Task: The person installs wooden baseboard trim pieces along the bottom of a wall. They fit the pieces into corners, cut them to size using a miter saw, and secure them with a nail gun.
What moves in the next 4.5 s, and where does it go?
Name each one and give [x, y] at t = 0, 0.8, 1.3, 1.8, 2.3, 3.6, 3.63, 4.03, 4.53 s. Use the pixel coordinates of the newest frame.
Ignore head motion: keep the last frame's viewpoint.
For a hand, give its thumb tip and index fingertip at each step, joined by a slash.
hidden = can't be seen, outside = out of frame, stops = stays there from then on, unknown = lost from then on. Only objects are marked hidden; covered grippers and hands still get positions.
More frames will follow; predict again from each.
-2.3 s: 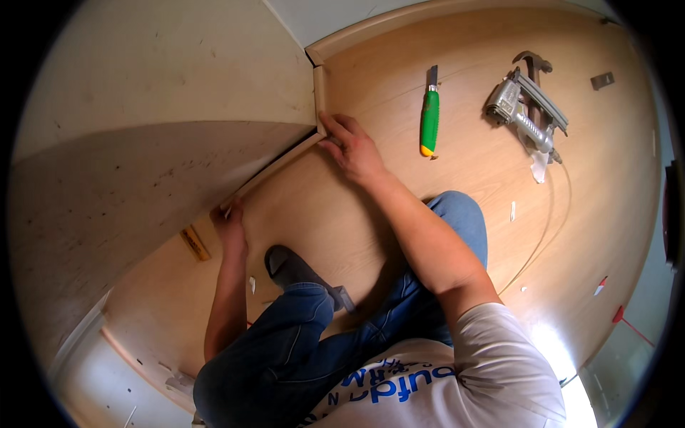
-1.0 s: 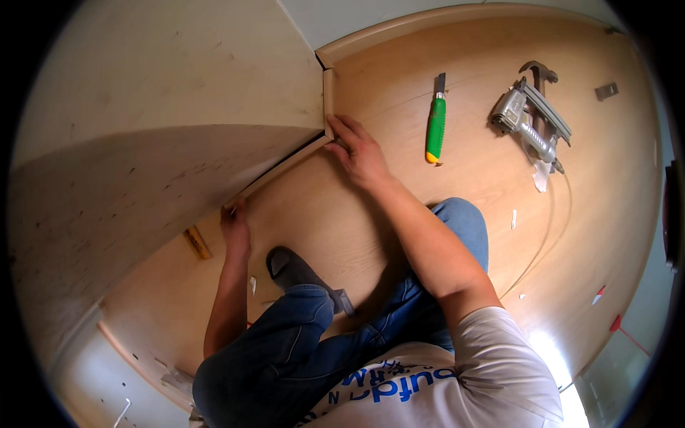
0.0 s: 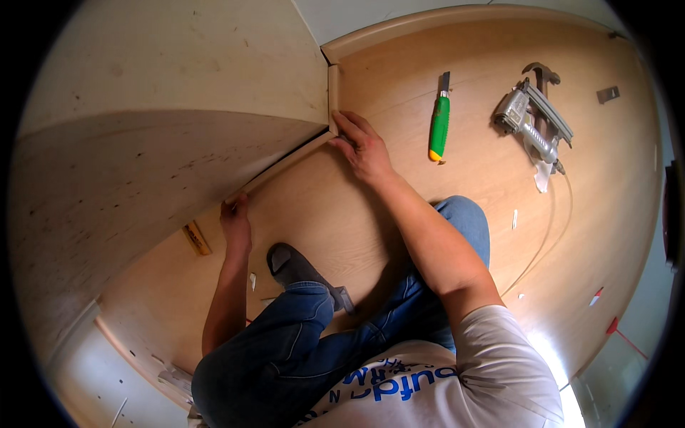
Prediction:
long wooden baseboard piece: [278, 167] [280, 167] [280, 167] [280, 166] [282, 165] [314, 135] stops
short wooden baseboard piece: [334, 95] [334, 95] [333, 95] [334, 95] [338, 94] [370, 101] [371, 100] hidden hidden
short baseboard piece with orange printed back: [197, 239] [197, 239] [197, 239] [197, 239] [197, 239] [203, 217] [203, 217] [201, 205] [199, 204]
left hand: [241, 195]/[238, 196] [242, 194]/[235, 191] [242, 194]/[235, 192] [241, 195]/[235, 191] [245, 194]/[240, 193] [228, 213]/[216, 204] [228, 212]/[216, 204] [242, 208]/[223, 192] [255, 202]/[229, 184]
right hand: [333, 141]/[337, 115] [332, 143]/[337, 115] [332, 143]/[336, 114] [332, 142]/[336, 114] [337, 140]/[340, 112] [364, 117]/[370, 94] [364, 117]/[370, 93] [365, 116]/[371, 92] [361, 120]/[366, 93]

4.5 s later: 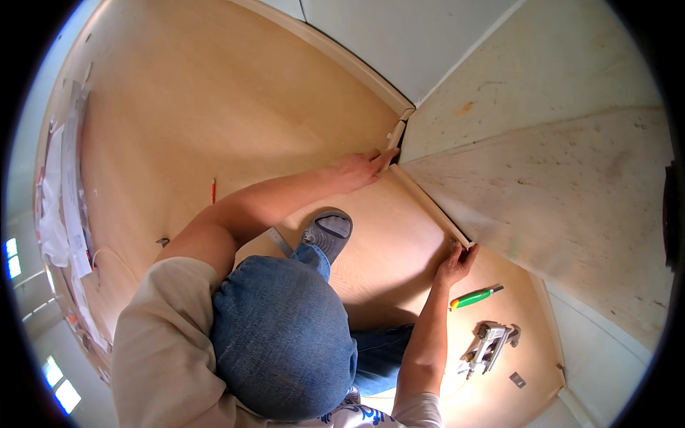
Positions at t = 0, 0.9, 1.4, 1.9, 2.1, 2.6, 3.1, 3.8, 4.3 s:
left hand: [378, 179]/[391, 150] [381, 166]/[394, 141] [383, 167]/[396, 147] [387, 170]/[396, 145] [385, 169]/[396, 146] [384, 171]/[394, 152] [381, 171]/[391, 152] [386, 169]/[395, 149] [389, 164]/[395, 147]

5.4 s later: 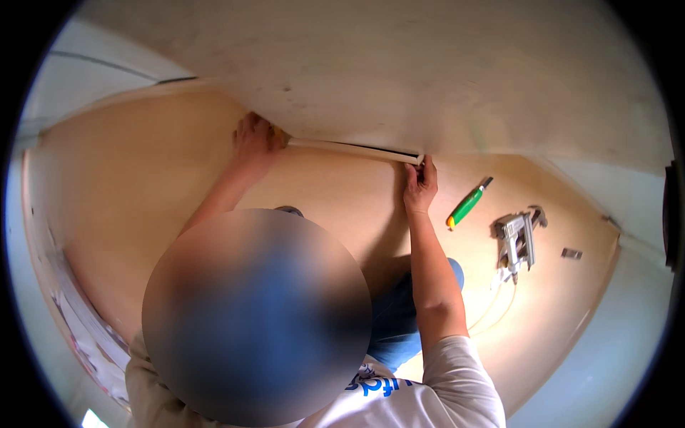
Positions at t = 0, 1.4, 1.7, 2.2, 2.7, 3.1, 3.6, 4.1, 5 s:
long wooden baseboard piece: [353, 151] [327, 147] [322, 156] [333, 158] stops
short wooden baseboard piece: hidden [425, 136] [421, 140] [421, 141] [426, 140] [419, 146] [425, 141] [425, 141] [419, 152]
left hand: [277, 140]/[267, 117] [273, 149]/[263, 140] [269, 162]/[258, 154] [280, 156]/[272, 143] [266, 171]/[261, 150] [251, 191]/[249, 170] [243, 215]/[241, 195] [239, 218]/[238, 199] [235, 223]/[234, 209]
right hand: [408, 167]/[424, 155] [413, 154]/[435, 145] [430, 138]/[444, 131] [426, 136]/[441, 128] [416, 152]/[430, 142] [399, 167]/[422, 152] [404, 160]/[428, 147] stops

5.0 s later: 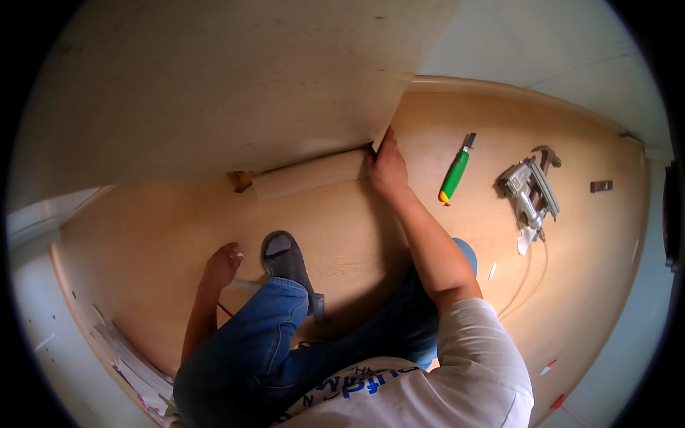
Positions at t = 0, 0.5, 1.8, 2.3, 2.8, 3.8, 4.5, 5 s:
short wooden baseboard piece: [382, 135] hidden [340, 422] [136, 384] [58, 310] [28, 258] hidden hidden
left hand: [239, 258]/[236, 245] [238, 260]/[220, 245] outside outside outside [93, 371]/[94, 368] [56, 324]/[59, 323] [37, 303]/[40, 301]
right hand: [369, 152]/[391, 126] [379, 143]/[407, 124] outside [165, 420]/[173, 425] [103, 378]/[101, 370] [27, 265]/[27, 257] unknown

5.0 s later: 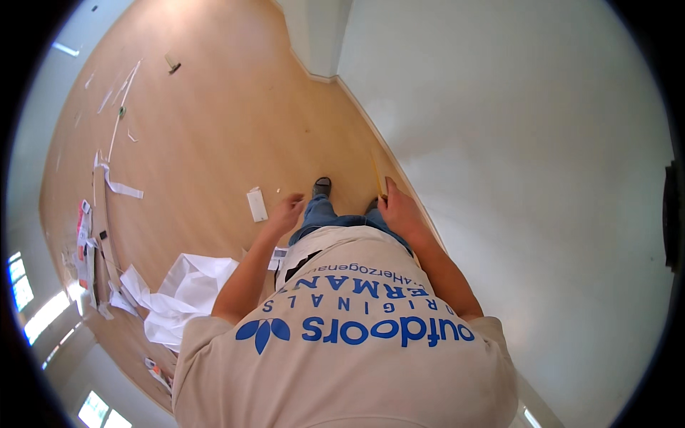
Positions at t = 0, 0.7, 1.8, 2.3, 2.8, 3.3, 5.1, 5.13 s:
short wooden baseboard piece: [379, 177] [354, 175] [459, 320] [464, 370] [417, 308] [451, 352] [477, 355] [476, 352]
thin yellow air hose: [369, 357] [369, 357] [369, 357] [369, 357] [369, 357] [369, 357] [463, 384] [463, 384]
left hand: [304, 203]/[304, 199] [357, 188]/[358, 189] [451, 320]/[457, 312] [464, 365]/[466, 362] [417, 310]/[418, 301] [451, 352]/[452, 346] [474, 358]/[475, 355] [473, 356]/[474, 353]
right hand: [383, 200]/[389, 182] [363, 238]/[374, 222] [373, 363]/[375, 360] [352, 371]/[351, 370] [352, 392]/[349, 390] [406, 401]/[403, 399] [471, 387]/[470, 387] [473, 383]/[471, 381]

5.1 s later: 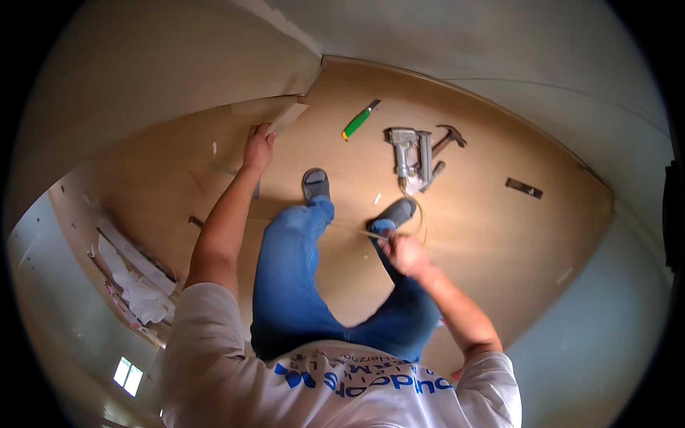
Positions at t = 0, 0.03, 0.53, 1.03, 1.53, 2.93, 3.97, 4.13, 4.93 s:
short wooden baseboard piece: [286, 118] [288, 113] [312, 89] [316, 86] stops
thin yellow air hose: [371, 234] [375, 231] [370, 201] stops
left hand: [272, 133]/[268, 123] [277, 129]/[274, 120] [308, 102]/[300, 99] stops
right hand: [382, 242]/[385, 238] [384, 218]/[387, 214] [333, 71]/[337, 63] [333, 69]/[337, 63] [334, 69]/[338, 59] [337, 71]/[329, 62] stops

